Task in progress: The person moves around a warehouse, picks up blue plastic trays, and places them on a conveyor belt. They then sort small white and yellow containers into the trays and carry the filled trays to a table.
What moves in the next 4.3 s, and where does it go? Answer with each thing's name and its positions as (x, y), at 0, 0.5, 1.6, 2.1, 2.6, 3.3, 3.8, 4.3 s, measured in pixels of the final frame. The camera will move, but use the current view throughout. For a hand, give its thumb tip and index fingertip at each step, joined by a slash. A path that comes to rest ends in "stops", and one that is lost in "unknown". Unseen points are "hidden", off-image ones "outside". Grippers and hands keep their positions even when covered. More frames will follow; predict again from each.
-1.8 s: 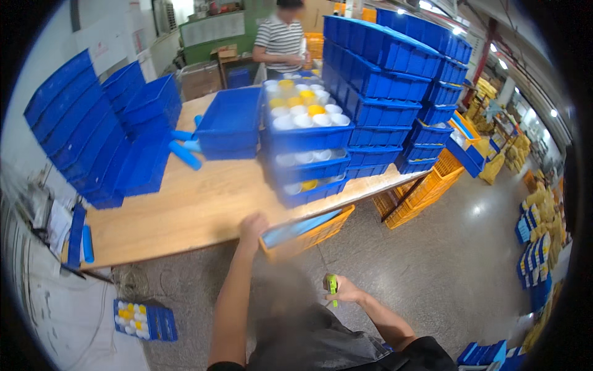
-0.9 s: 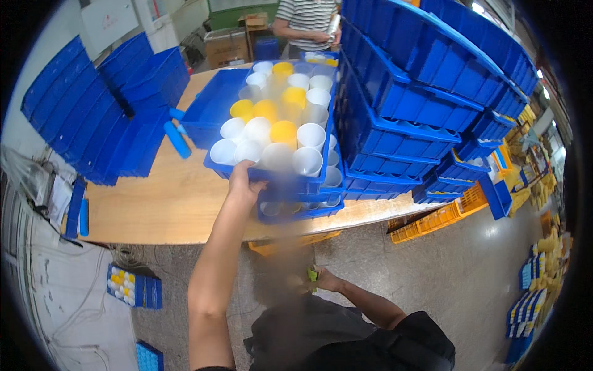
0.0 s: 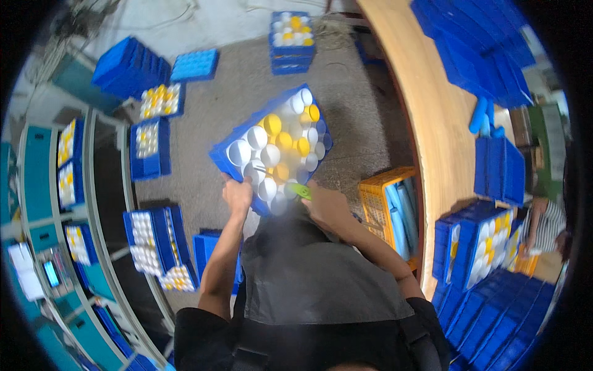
blue tray of empty white and yellow cups: (275, 148) (260, 171) (275, 176) (276, 190) (275, 202) (254, 217) (249, 215) (235, 206)
green air blow gun: (301, 191) (312, 156) (313, 131) (308, 161) (291, 193) (303, 220) (291, 164) (284, 131)
left hand: (246, 178)/(221, 173) (241, 215)/(225, 215) (264, 226)/(244, 225) (265, 224)/(239, 234) (266, 228)/(241, 242) (251, 244)/(236, 261) (255, 258)/(246, 265) (246, 260)/(245, 258)
right hand: (306, 202)/(313, 192) (319, 166)/(323, 149) (324, 137)/(320, 120) (323, 166)/(316, 148) (306, 196)/(296, 178) (315, 220)/(309, 207) (303, 166)/(299, 152) (292, 135)/(294, 124)

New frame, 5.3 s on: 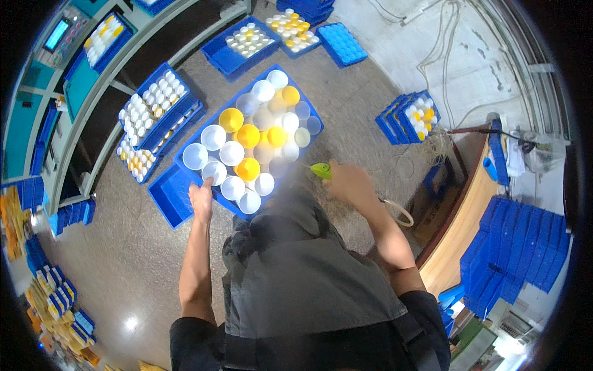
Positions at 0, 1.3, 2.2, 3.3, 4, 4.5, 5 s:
blue tray of empty white and yellow cups: (252, 142) (185, 66) (106, 102) (72, 75) stops
green air blow gun: (321, 171) (213, 43) (138, 25) (181, 13) (185, 15) (205, 55) (274, 107)
left hand: (210, 177)/(203, 182) (170, 92)/(154, 111) (91, 146)/(94, 148) (77, 77)/(69, 90) (72, 54)/(66, 58) (160, 105)/(161, 106) (211, 134)/(207, 136)
right hand: (326, 181)/(335, 170) (221, 45)/(226, 38) (140, 24)/(144, 17) (179, 14)/(186, 13) (182, 17)/(190, 14) (202, 57)/(214, 55) (238, 127)/(243, 124)

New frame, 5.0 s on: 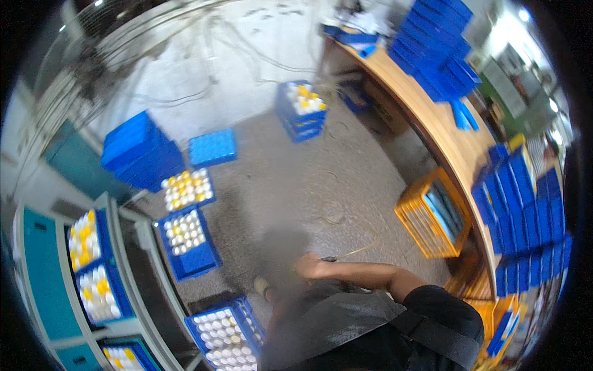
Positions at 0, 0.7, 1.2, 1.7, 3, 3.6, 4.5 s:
green air blow gun: (305, 243) (406, 173) (426, 136) hidden hidden hidden hidden
pair of white cups: (112, 306) (112, 306) (112, 306) (112, 306) (112, 306) (125, 305) (167, 244)
pair of cups, one yellow and one white: (104, 281) (104, 281) (104, 281) (104, 281) (104, 281) (110, 278) (171, 222)
left hand: (286, 299)/(286, 303) (324, 239)/(324, 238) (287, 212)/(288, 216) (345, 266)/(347, 269) unknown
right hand: (305, 276)/(302, 271) (405, 179)/(413, 179) (423, 138)/(429, 142) (408, 93)/(410, 88) (191, 203)/(191, 200) (122, 282)/(116, 280) (179, 221)/(181, 221)

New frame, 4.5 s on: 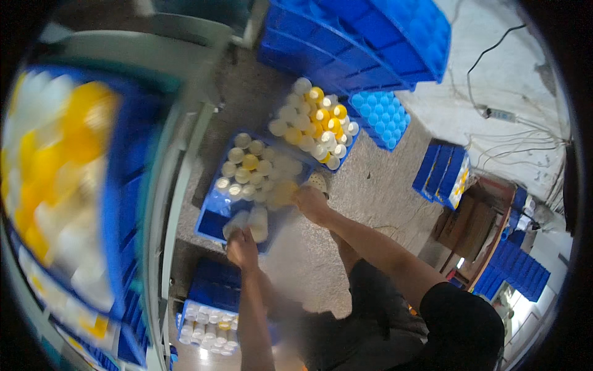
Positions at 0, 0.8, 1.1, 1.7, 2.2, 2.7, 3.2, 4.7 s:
pair of white cups: (247, 224) (245, 160) (279, 194) (333, 158) (326, 155) hidden hidden hidden
pair of cups, one yellow and one white: (283, 193) (275, 163) (319, 174) (348, 132) (346, 126) hidden hidden hidden
pair of white cups: hidden hidden hidden hidden hidden (82, 275) (141, 356) hidden
pair of cups, one yellow and one white: hidden hidden hidden hidden hidden (80, 160) (275, 226) hidden
left hand: (247, 227)/(243, 236) (246, 165)/(241, 171) (279, 198)/(275, 209) (333, 157)/(331, 167) (320, 177)/(315, 173) (92, 270)/(98, 273) (151, 347)/(169, 358) (234, 297)/(228, 291)
right hand: (295, 203)/(296, 201) (272, 172)/(273, 170) (331, 181)/(325, 176) (353, 136)/(348, 133) (336, 154)/(333, 149) (100, 163)/(102, 131) (350, 197)/(387, 187) (291, 247)/(282, 243)

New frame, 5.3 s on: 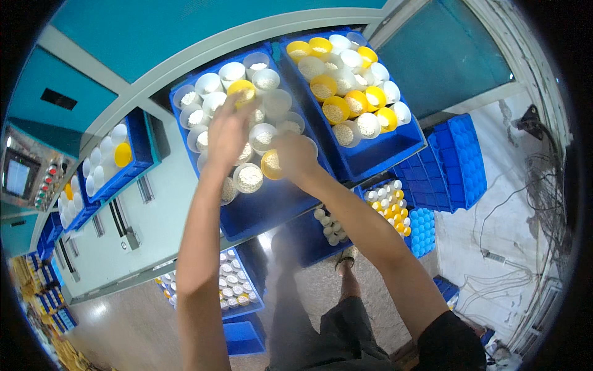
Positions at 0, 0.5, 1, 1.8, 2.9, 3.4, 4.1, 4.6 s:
bunch of three cups, two white and one yellow: (283, 154) (394, 227) (359, 272) (315, 244) hidden hidden hidden hidden
bunch of three cups, two white and one yellow: (252, 99) (258, 99) (329, 247) (301, 226) hidden (321, 246) stops
bunch of white cups: (252, 71) (252, 71) hidden hidden (260, 88) (343, 234) (310, 208) (317, 216)
left hand: (243, 120)/(256, 103) (245, 101)/(258, 99) (313, 265)/(327, 256) (305, 231)/(309, 228) (273, 288)/(272, 285) (340, 310)/(324, 304) (338, 314)/(319, 311) (338, 316)/(321, 313)
right hand: (279, 150)/(275, 146) (406, 242)/(405, 229) (364, 278)/(360, 271) (314, 248)/(314, 247) (271, 90)/(267, 84) (349, 233)/(347, 230) (309, 210)/(308, 207) (314, 224)/(316, 223)

